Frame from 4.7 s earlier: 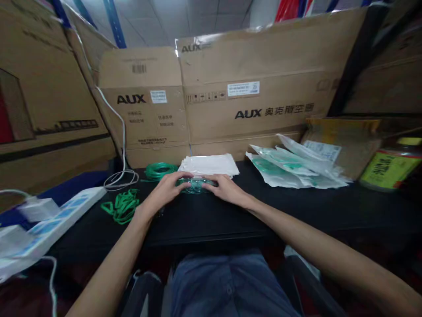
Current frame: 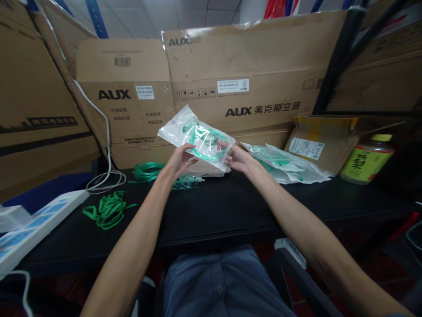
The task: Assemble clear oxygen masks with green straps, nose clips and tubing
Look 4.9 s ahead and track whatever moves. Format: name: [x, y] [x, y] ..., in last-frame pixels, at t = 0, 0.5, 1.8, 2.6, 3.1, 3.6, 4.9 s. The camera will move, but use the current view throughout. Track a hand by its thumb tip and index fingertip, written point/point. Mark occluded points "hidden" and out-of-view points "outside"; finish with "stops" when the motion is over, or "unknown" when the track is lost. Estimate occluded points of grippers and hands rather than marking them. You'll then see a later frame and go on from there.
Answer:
white and clear plastic pouch: [196, 138] [197, 141] [191, 141] [198, 162] [198, 164] [199, 162] [208, 164]
coiled green tubing: [210, 144] [211, 147] [224, 138] [260, 124] [257, 121] [251, 122] [219, 162]
clear oxygen mask with nose clip: [192, 131] [193, 135] [204, 141] [247, 161] [247, 161] [239, 160] [210, 200]
green elastic strap: hidden hidden [206, 142] [244, 155] [243, 158] [236, 151] [228, 197]
left hand: [196, 147]/[194, 144] [197, 147]/[194, 145] [172, 143]/[175, 140] [186, 148]/[173, 141] [219, 178]/[224, 164] [214, 165]/[219, 164] [207, 152]/[204, 149]
right hand: [215, 142]/[220, 146] [215, 143]/[216, 142] [235, 127]/[236, 136] [276, 115]/[267, 126] [272, 116]/[264, 125] [267, 112]/[258, 125] [233, 147]/[231, 158]

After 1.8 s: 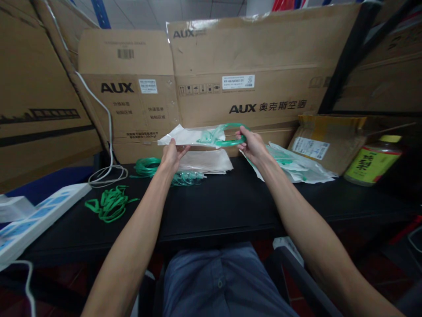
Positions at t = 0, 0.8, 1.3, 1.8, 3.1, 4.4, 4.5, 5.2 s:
white and clear plastic pouch: [194, 137] [200, 158] [201, 161] [202, 159] [210, 161] [205, 159] stops
coiled green tubing: [228, 135] [265, 121] [262, 119] [256, 119] [223, 158] [237, 194] stops
clear oxygen mask with nose clip: [207, 137] [250, 159] [250, 159] [243, 158] [214, 196] [209, 197] [212, 198] [210, 204]
green elastic strap: [210, 138] [247, 153] [247, 156] [239, 149] [231, 194] [219, 191] stops
left hand: [175, 138]/[178, 135] [189, 144]/[176, 137] [221, 175]/[227, 161] [216, 162]/[222, 161] [210, 149]/[207, 146] [221, 201]/[223, 198] [224, 201]/[225, 199] [223, 206]/[222, 207]
right hand: [239, 124]/[240, 133] [282, 112]/[272, 124] [278, 113]/[269, 122] [274, 109]/[263, 122] [238, 143]/[236, 155] [228, 206]/[224, 205] [228, 206]/[225, 206] [224, 211]/[222, 210]

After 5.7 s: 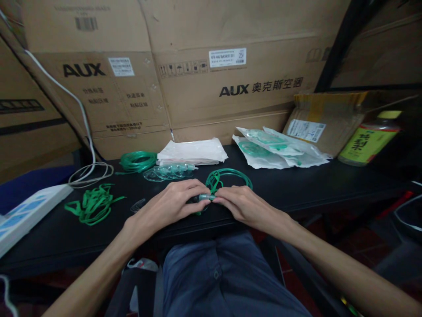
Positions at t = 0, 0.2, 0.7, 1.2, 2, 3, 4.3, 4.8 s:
coiled green tubing: [229, 185] [231, 187] [228, 186] [237, 184] [243, 172] [239, 165] hidden [134, 158]
clear oxygen mask with nose clip: [200, 200] [171, 190] [183, 193] [181, 196] [176, 201] stops
green elastic strap: [214, 183] [199, 186] [210, 186] [202, 188] stops
left hand: [207, 203]/[210, 197] [187, 196]/[191, 187] [202, 189]/[202, 185] [220, 176]/[215, 174] [239, 164]/[232, 173] [232, 167]/[230, 171] unknown
right hand: [215, 202]/[218, 208] [222, 193]/[223, 202] [225, 196]/[223, 193] [234, 205]/[226, 195] [234, 193]/[226, 189] [238, 187]/[230, 179] [239, 193]/[229, 183] [239, 193]/[230, 185]

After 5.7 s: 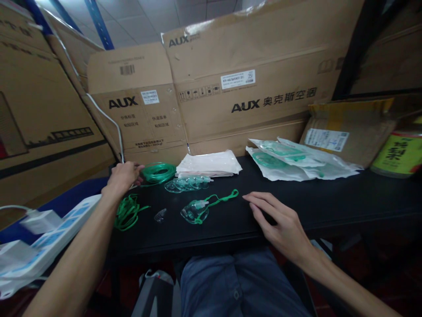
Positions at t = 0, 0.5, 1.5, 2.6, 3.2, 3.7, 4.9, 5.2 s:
clear oxygen mask with nose clip: [194, 211] [194, 211] [211, 193] [234, 177] [225, 183] [219, 187] [232, 193] [236, 187]
green elastic strap: [219, 200] [219, 200] [213, 209] [200, 182] [211, 204] [213, 202] [218, 195] [207, 197]
left hand: [147, 166]/[144, 169] [195, 213]/[196, 196] [210, 196]/[212, 185] [186, 185]/[185, 183] [197, 191]/[195, 184] [214, 205]/[219, 198] [209, 199]/[212, 201] [196, 191]/[196, 195]
right hand: [255, 207]/[242, 200] [243, 208]/[232, 205] [215, 200]/[208, 188] [237, 179]/[236, 168] [229, 181]/[226, 174] [222, 189]/[218, 179] [229, 198]/[220, 181] [233, 191]/[227, 178]

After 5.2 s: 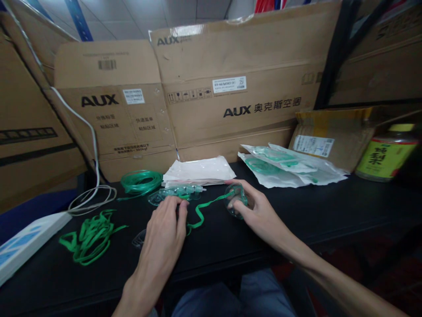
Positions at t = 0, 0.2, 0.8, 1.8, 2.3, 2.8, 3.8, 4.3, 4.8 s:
clear oxygen mask with nose clip: [235, 199] [231, 204] [225, 217] [235, 205] [232, 207] [232, 207] [230, 209] [224, 220] [217, 214]
green elastic strap: [200, 211] [205, 226] [204, 252] [172, 232] [94, 232] [89, 234] [93, 232] [84, 237] [84, 237]
left hand: [187, 205]/[188, 209] [199, 209]/[200, 210] [210, 221]/[209, 229] [168, 200]/[173, 207] [86, 212]/[80, 221] [79, 222]/[75, 231] [115, 209]/[112, 199] [226, 230]/[224, 232] [211, 218]/[212, 220]
right hand: [231, 203]/[223, 187] [223, 209]/[216, 193] [216, 223]/[207, 210] [226, 207]/[224, 202] [223, 210]/[220, 204] [222, 211]/[218, 203] [220, 213]/[217, 203] [221, 228]/[210, 212] [214, 226]/[211, 206]

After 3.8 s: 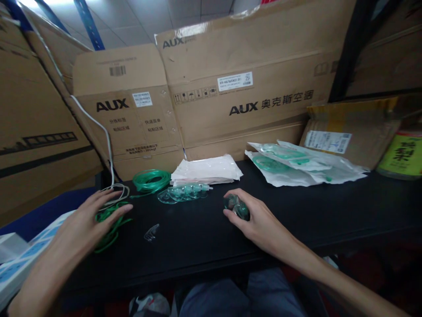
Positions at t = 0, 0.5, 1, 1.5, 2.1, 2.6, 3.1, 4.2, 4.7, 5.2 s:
clear oxygen mask with nose clip: [237, 207] [230, 217] [223, 212] [224, 211] [224, 217] [226, 221] [229, 220] [229, 223] stops
left hand: [129, 206]/[125, 196] [232, 228]/[231, 229] [217, 216]/[219, 218] [211, 212]/[216, 210] [215, 218]/[218, 212] [218, 223]/[217, 215] [217, 218]/[215, 221] [222, 226]/[224, 225] stops
right hand: [226, 211]/[224, 201] [228, 226]/[216, 210] [221, 223]/[217, 203] [221, 221]/[217, 203] [221, 223]/[218, 207] [221, 224]/[216, 216] [223, 218]/[219, 214] [225, 220]/[215, 218] [224, 218]/[213, 217] [225, 220]/[216, 220]

